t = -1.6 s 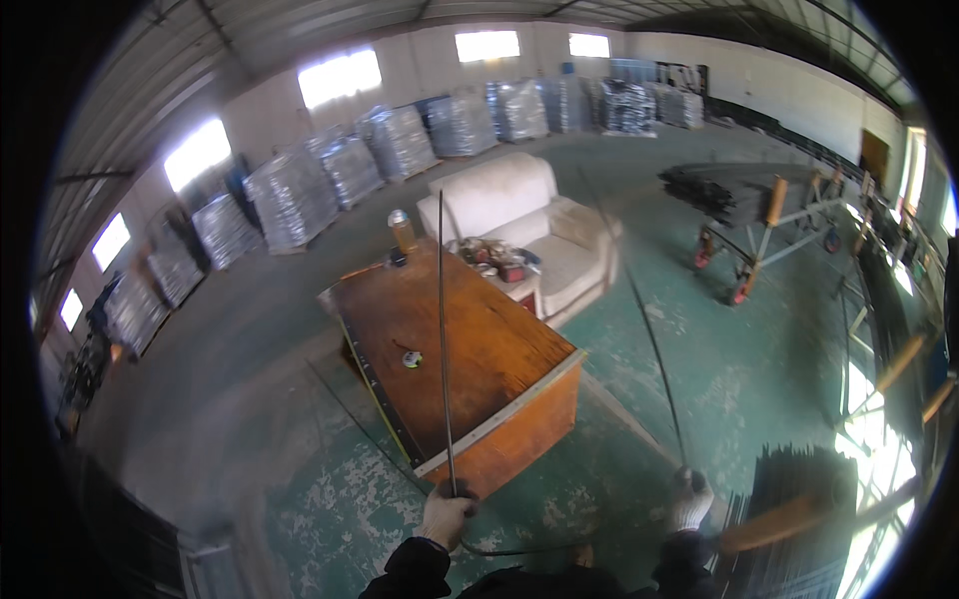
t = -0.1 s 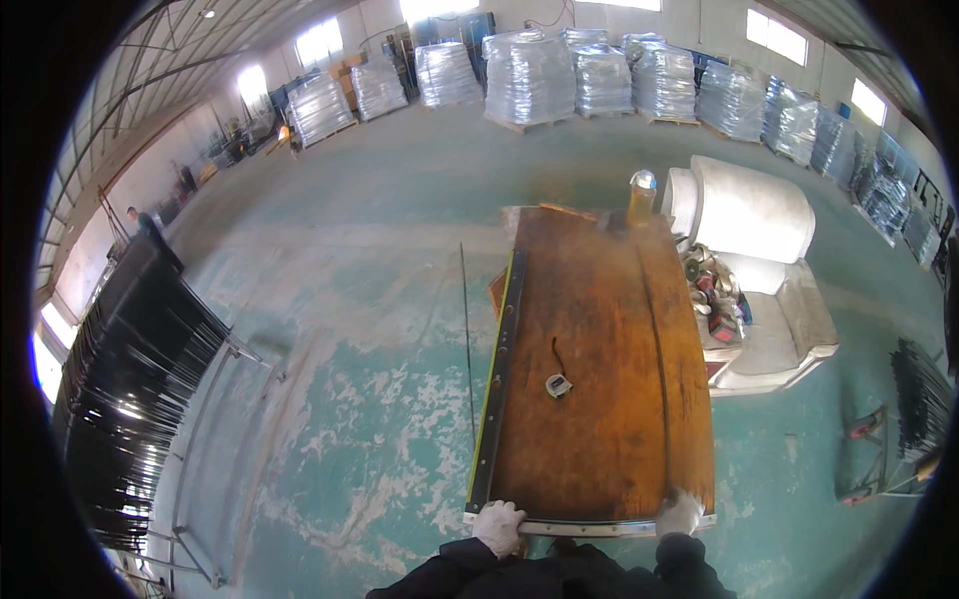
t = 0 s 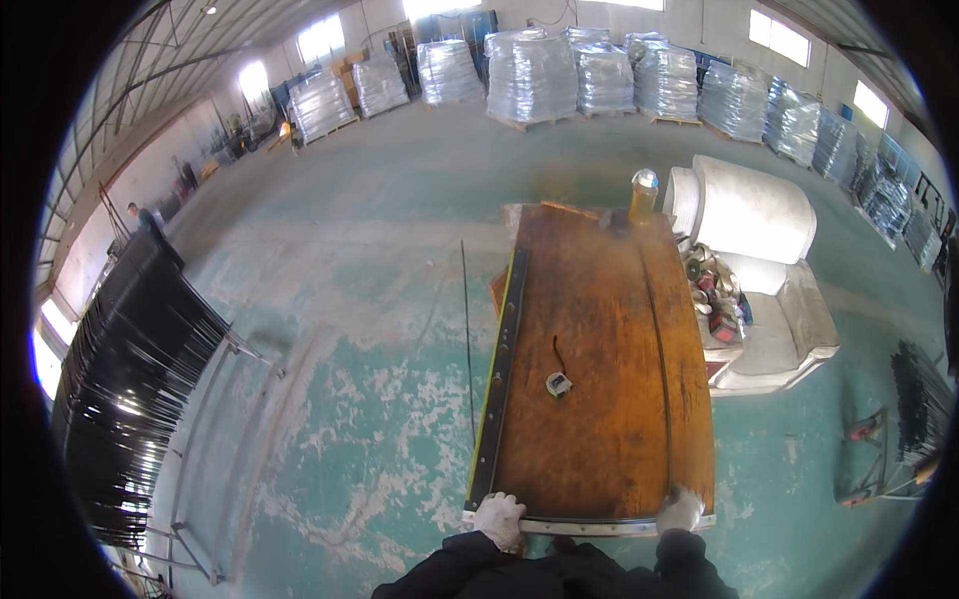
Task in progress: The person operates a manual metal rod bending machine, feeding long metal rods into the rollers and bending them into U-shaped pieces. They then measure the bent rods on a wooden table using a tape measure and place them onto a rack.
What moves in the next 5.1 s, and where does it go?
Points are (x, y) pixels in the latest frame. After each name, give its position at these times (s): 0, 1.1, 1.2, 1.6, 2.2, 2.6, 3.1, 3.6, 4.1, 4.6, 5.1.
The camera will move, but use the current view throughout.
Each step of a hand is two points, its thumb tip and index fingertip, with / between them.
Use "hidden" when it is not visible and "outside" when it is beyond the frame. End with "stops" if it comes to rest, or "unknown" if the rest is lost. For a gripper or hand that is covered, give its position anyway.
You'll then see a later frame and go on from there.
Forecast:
U-shaped bent metal rod: (592, 521) (600, 522) (592, 527) (520, 532) (559, 517) (580, 513) (581, 522) (585, 519) (605, 527) (502, 561) outside
left hand: (517, 526)/(517, 516) (537, 509)/(534, 502) (561, 492)/(560, 487) (525, 458)/(538, 430) (485, 475)/(482, 462) (518, 506)/(523, 497) (521, 532)/(519, 520) (515, 510)/(517, 502) (495, 482)/(482, 477) (353, 597)/(363, 594) outside
right hand: (667, 500)/(675, 488) (682, 505)/(681, 496) (672, 508)/(673, 499) (537, 482)/(532, 480) (669, 471)/(665, 473) (664, 493)/(678, 476) (662, 514)/(677, 501) (674, 489)/(675, 488) (712, 472)/(702, 469) (496, 472)/(494, 478) outside

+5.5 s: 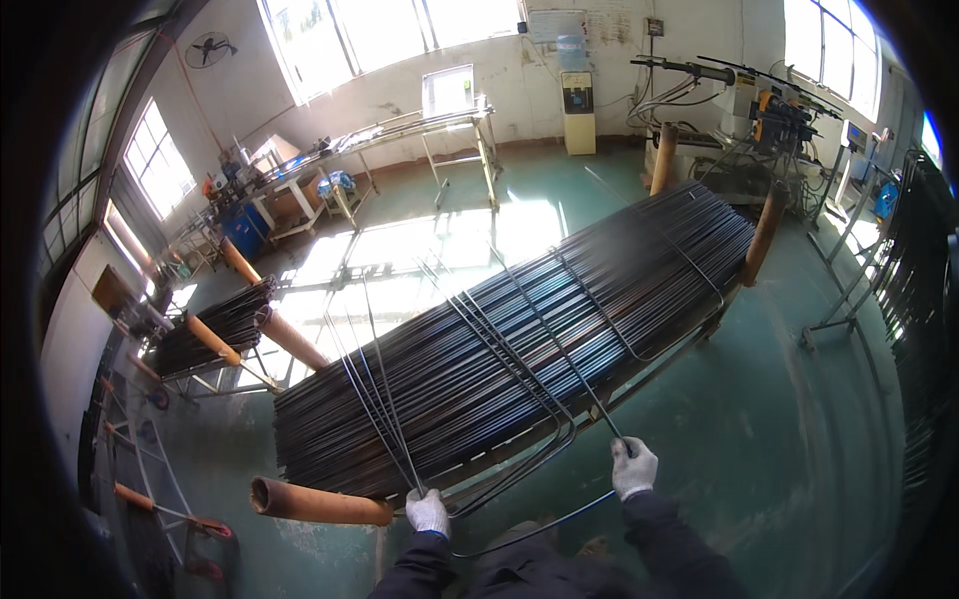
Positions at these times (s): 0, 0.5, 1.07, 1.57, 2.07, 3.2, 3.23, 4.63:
U-shaped bent metal rod: (539, 530) (513, 485) (494, 478) (494, 478) (494, 478) hidden hidden hidden
U-shaped bent metal rod: (689, 335) (689, 335) (679, 351) (674, 351) (619, 425) outside outside outside
left hand: (430, 492)/(426, 490) (414, 475)/(405, 473) (572, 384)/(567, 386) (616, 349)/(617, 354) (557, 490)/(554, 487) outside outside outside
right hand: (614, 443)/(619, 444) (556, 403)/(561, 403) (711, 301)/(721, 295) (711, 288)/(713, 294) (634, 307)/(624, 301) outside outside outside

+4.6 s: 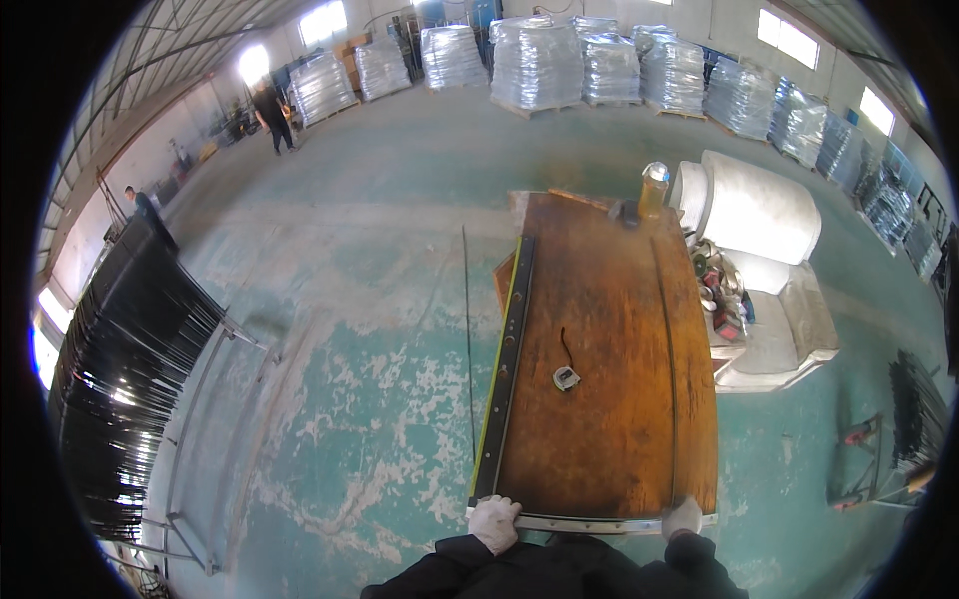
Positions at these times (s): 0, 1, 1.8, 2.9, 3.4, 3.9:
U-shaped bent metal rod: (587, 520) (500, 521) (485, 531) (587, 522) (583, 519) (576, 528)
left hand: (515, 521)/(515, 517) (505, 456)/(532, 407) (456, 464)/(481, 417) (518, 522)/(520, 517) (527, 528)/(520, 515) (488, 479)/(484, 472)
right hand: (669, 510)/(679, 505) (522, 471)/(517, 471) (567, 462)/(561, 458) (663, 515)/(679, 500) (666, 509)/(685, 493) (708, 475)/(691, 486)

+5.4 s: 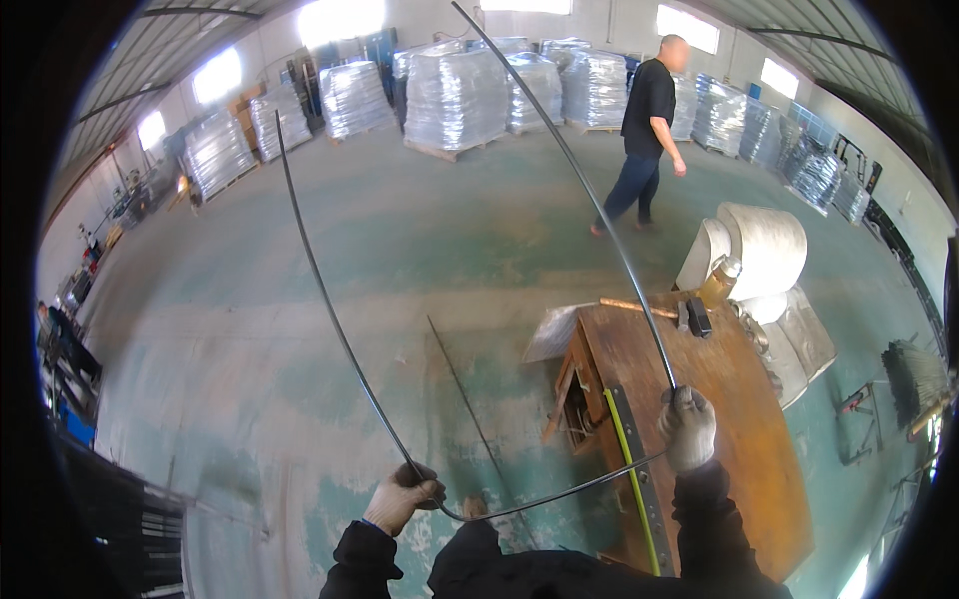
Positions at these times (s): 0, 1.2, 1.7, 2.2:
U-shaped bent metal rod: (557, 496) (597, 308) stops
left hand: (432, 483)/(431, 477) (528, 286)/(526, 286) (524, 294)/(522, 294) (525, 292)/(522, 294)
right hand: (688, 388)/(669, 403) (650, 285)/(648, 283) stops

